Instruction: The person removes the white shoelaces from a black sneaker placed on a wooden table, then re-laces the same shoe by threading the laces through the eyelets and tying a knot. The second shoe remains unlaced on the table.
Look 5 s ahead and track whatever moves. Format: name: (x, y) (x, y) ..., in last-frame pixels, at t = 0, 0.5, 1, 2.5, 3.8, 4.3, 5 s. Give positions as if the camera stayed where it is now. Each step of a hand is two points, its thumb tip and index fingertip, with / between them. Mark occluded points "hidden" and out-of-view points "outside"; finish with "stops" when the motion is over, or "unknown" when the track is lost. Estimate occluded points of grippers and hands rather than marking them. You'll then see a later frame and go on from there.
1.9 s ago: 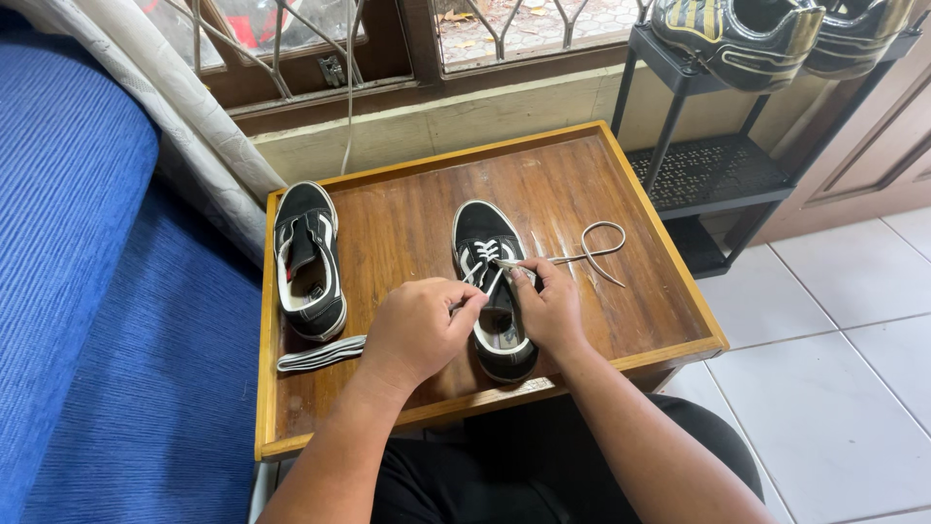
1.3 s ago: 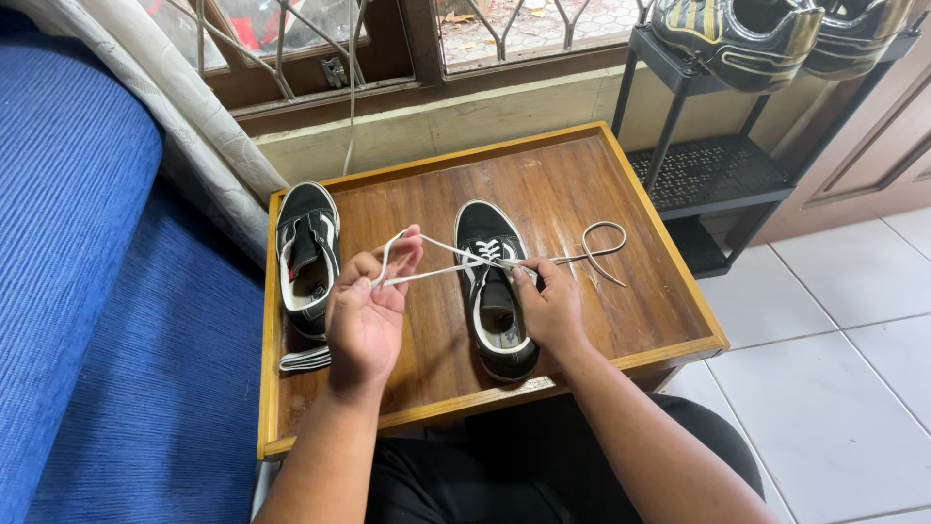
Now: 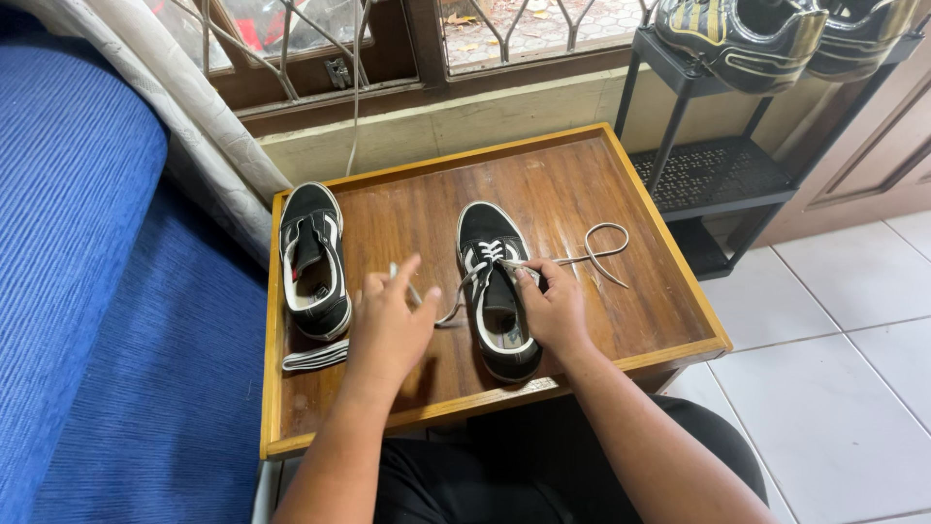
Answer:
left hand: (434, 295)/(415, 259) (499, 290)/(464, 271) (466, 275)/(458, 279) stops
right hand: (520, 272)/(521, 270) (516, 274)/(519, 268) (523, 275)/(522, 267) (493, 240)/(495, 239) (492, 268)/(486, 253) (510, 234)/(513, 234) (492, 260)/(492, 259)

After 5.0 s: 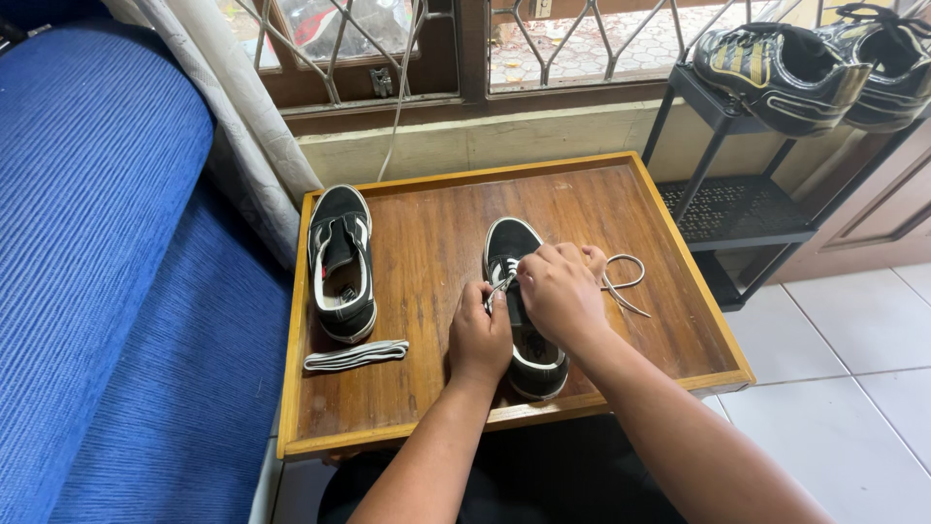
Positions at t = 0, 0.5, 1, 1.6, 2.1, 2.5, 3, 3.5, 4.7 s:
white shoelace: (519, 272) (530, 269) (522, 270) (534, 269) (518, 270) (538, 272) (544, 271) (549, 272) (553, 271)
left hand: (498, 292)/(493, 291) (498, 291)/(490, 291) (498, 291)/(491, 292) (498, 292)/(489, 291) (497, 292)/(490, 293) (500, 295)/(491, 294) (500, 295)/(490, 294) (500, 297)/(515, 271) (528, 298)/(525, 291)
right hand: (523, 275)/(523, 274) (535, 271)/(538, 251) (526, 272)/(527, 271) (541, 263)/(543, 237) (522, 279)/(520, 280) (547, 250)/(549, 247) (531, 297)/(542, 277) (543, 289)/(546, 286) (546, 290)/(546, 287)

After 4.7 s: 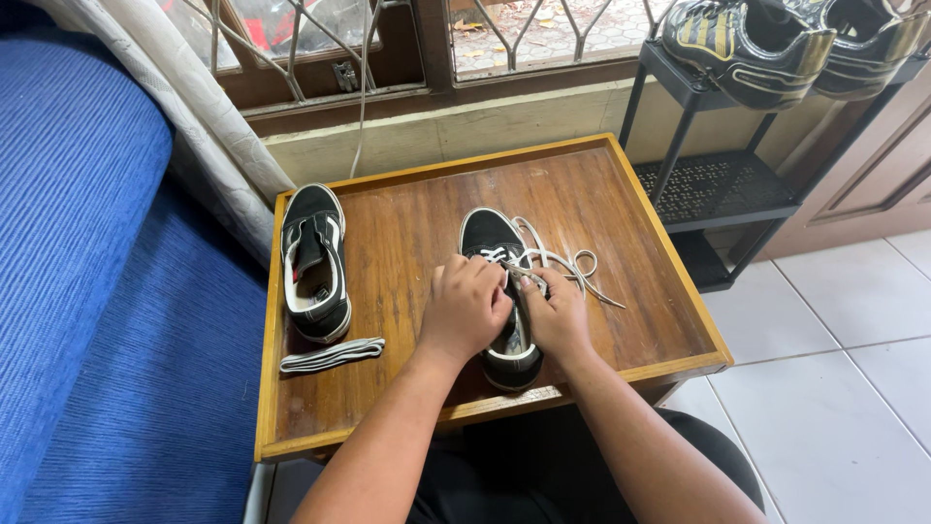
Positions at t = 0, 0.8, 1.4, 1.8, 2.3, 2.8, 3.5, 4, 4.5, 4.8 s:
white shoelace: (529, 261) (519, 261) (515, 262) (502, 264) (520, 263) (503, 264) (518, 261) (506, 262) stops
left hand: (504, 289)/(501, 283) (473, 287)/(483, 288) (480, 281)/(472, 281) (429, 257)/(437, 261) (506, 273)/(505, 264) (442, 256)/(445, 261) (502, 275)/(501, 271) (465, 269)/(464, 272) (467, 280)/(435, 250) (498, 293)/(476, 280)

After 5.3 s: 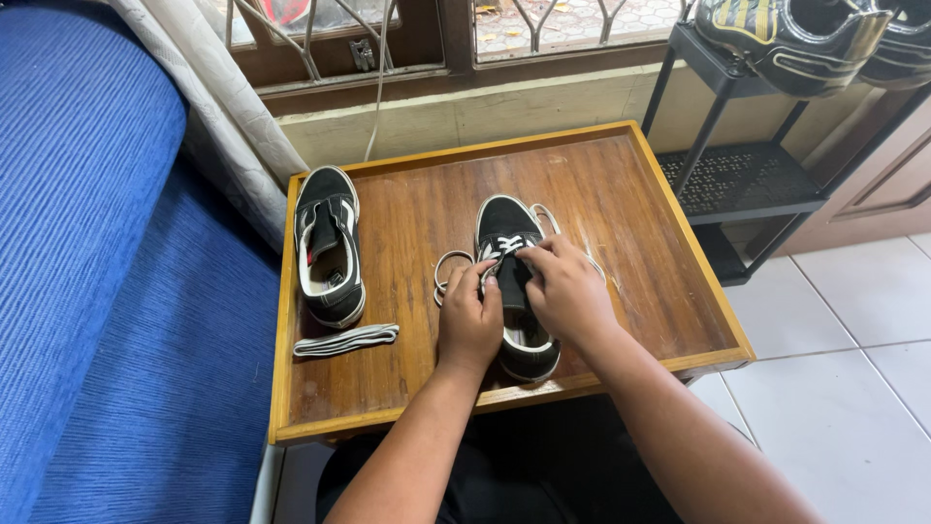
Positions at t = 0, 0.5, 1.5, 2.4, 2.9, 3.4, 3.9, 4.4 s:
right hand: (534, 278)/(521, 255) (511, 261)/(512, 257) (510, 258)/(513, 252) (511, 264)/(513, 245) (513, 265)/(517, 245) (513, 263)/(517, 246) (509, 263)/(512, 257) (518, 256)/(526, 236)

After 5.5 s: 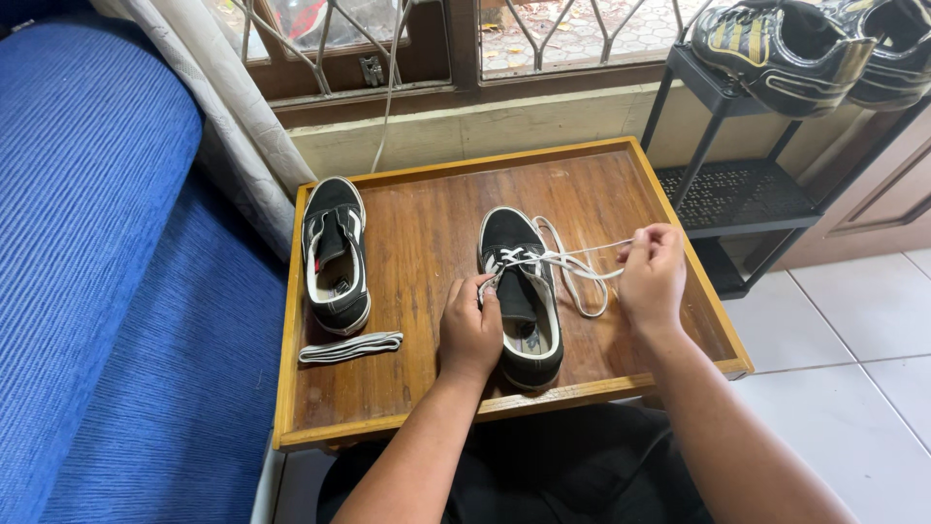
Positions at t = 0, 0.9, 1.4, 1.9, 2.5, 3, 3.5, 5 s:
white shoelace: (560, 261) (518, 257) (516, 260) (528, 258) (562, 267) (557, 258) (551, 258) (548, 258)
left hand: (488, 288)/(490, 277) (496, 292)/(492, 261) (500, 295)/(477, 248) (491, 292)/(482, 285) (493, 293)/(481, 286) (493, 293)/(498, 267) (502, 283)/(498, 274) (520, 274)/(513, 266)
right hand: (639, 234)/(639, 235) (513, 274)/(514, 263) (518, 271)/(522, 267) (553, 252)/(556, 251) (614, 233)/(617, 232) (526, 295)/(532, 272) (547, 274)/(550, 271) (546, 276)/(548, 275)

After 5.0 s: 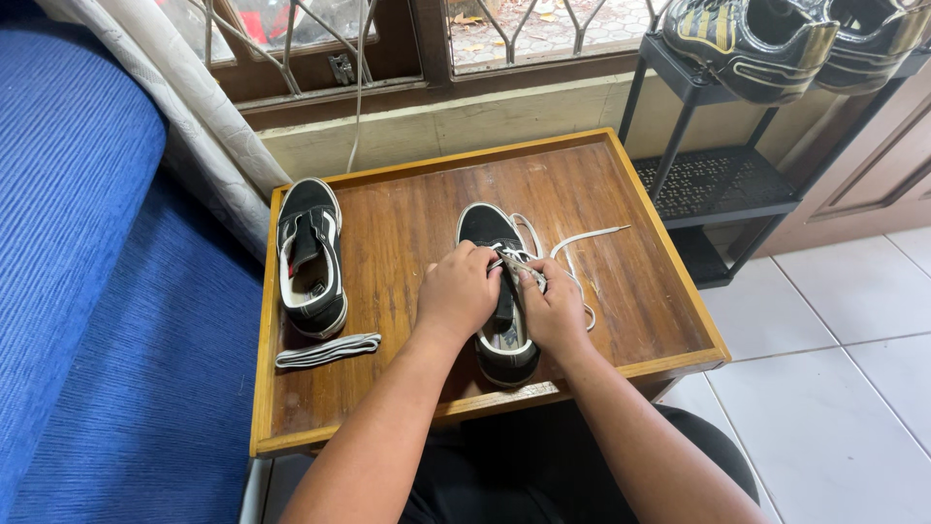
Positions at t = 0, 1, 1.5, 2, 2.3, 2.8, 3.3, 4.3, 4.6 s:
white shoelace: (527, 253) (521, 252) (515, 252) (507, 256) (502, 257) (499, 261) (487, 265) (488, 258) (473, 262)
left hand: (497, 271)/(491, 262) (489, 271)/(481, 272) (470, 261)/(469, 259) (470, 272)/(463, 279) (449, 258)/(464, 270) (462, 305)/(459, 307) (419, 304)/(399, 312) (441, 261)/(444, 271) (397, 263)/(406, 270)

